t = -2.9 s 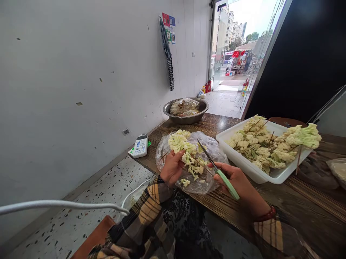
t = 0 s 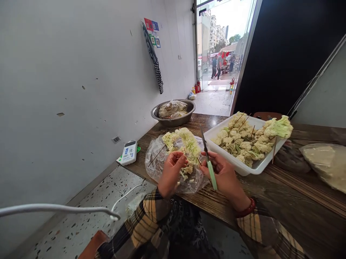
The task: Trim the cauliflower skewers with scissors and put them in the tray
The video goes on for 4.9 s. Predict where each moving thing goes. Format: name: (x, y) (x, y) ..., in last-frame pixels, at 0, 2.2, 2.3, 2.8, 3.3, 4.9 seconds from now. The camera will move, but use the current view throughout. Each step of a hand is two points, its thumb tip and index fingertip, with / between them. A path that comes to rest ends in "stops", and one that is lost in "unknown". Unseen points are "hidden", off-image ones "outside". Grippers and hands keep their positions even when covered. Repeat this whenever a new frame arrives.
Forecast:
green-handled scissors: (209, 161) (210, 158) (211, 158) (210, 158) (205, 159) (210, 172)
pale green cauliflower skewer: (187, 144) (150, 141) (142, 142) (160, 142) (162, 137) (160, 135)
left hand: (186, 156)/(183, 155) (152, 155)/(151, 160) (146, 155)/(145, 160) (159, 149)/(158, 153) (159, 148)/(160, 149) (158, 146)/(160, 146)
right hand: (200, 167)/(202, 153) (205, 163)/(208, 151) (205, 164)/(208, 151) (205, 163)/(209, 151) (202, 161)/(203, 151) unknown

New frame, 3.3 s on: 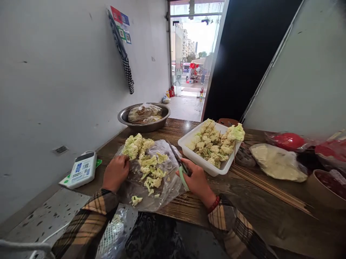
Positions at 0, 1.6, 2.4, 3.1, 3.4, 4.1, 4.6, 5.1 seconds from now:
green-handled scissors: (181, 168) (186, 181) stops
large bunch of cauliflower skewers: (207, 140) (207, 140) (207, 140) (203, 140) (204, 139) (168, 138) (137, 152) (136, 159)
small bunch of cauliflower skewers: hidden hidden hidden hidden hidden (191, 134) (191, 134) (197, 128)

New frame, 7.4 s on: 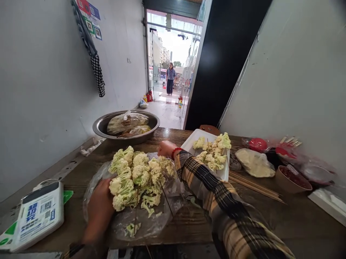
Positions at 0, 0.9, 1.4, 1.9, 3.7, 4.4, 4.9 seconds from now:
pale green cauliflower skewer: (122, 159) (125, 162) (126, 165) (126, 163) (117, 160) (118, 160) (116, 162)
green-stemmed cauliflower skewer: (223, 142) (221, 143) (224, 144) (151, 158) (144, 157) stops
small cauliflower skewer: (201, 144) (201, 144) (201, 144) (201, 144) (201, 144) (200, 144) (196, 132)
left hand: (116, 189)/(118, 184) (121, 188)/(124, 180) (120, 190)/(124, 180) (120, 189)/(123, 179) (116, 185)/(113, 178) stops

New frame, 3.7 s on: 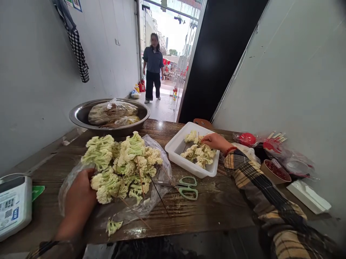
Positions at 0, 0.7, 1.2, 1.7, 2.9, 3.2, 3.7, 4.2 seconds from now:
pale green cauliflower skewer: (100, 152) (101, 152) (98, 154) (95, 157) (94, 152) (95, 153) (92, 154) (96, 155)
small cauliflower skewer: (192, 137) (193, 137) (189, 125) (133, 141) hidden hidden hidden hidden
cauliflower skewer: (195, 153) (195, 153) (195, 153) (195, 153) (193, 152) (193, 149) (182, 144) (142, 148)
right hand: (204, 141)/(201, 143) (181, 143)/(181, 139) (184, 136)/(184, 135) (135, 174)/(133, 173) (195, 144)/(195, 140) (206, 141)/(206, 142) (205, 145)/(204, 146) (154, 167)/(154, 172)

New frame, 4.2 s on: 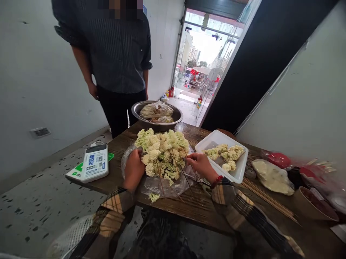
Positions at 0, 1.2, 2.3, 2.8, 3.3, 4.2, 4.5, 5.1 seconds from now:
cauliflower skewer: (217, 152) (216, 139) (174, 144) (171, 141) (171, 141) hidden hidden hidden
cauliflower skewer: (233, 153) (233, 153) (233, 153) (233, 153) (233, 148) (181, 136) (158, 145) (146, 148)
right hand: (186, 158)/(184, 162) (231, 143)/(229, 145) (184, 157)/(181, 158) (227, 147)/(226, 148) (211, 150)/(212, 148) (199, 161)/(196, 160) (182, 162)/(181, 162) (171, 160)/(170, 160)

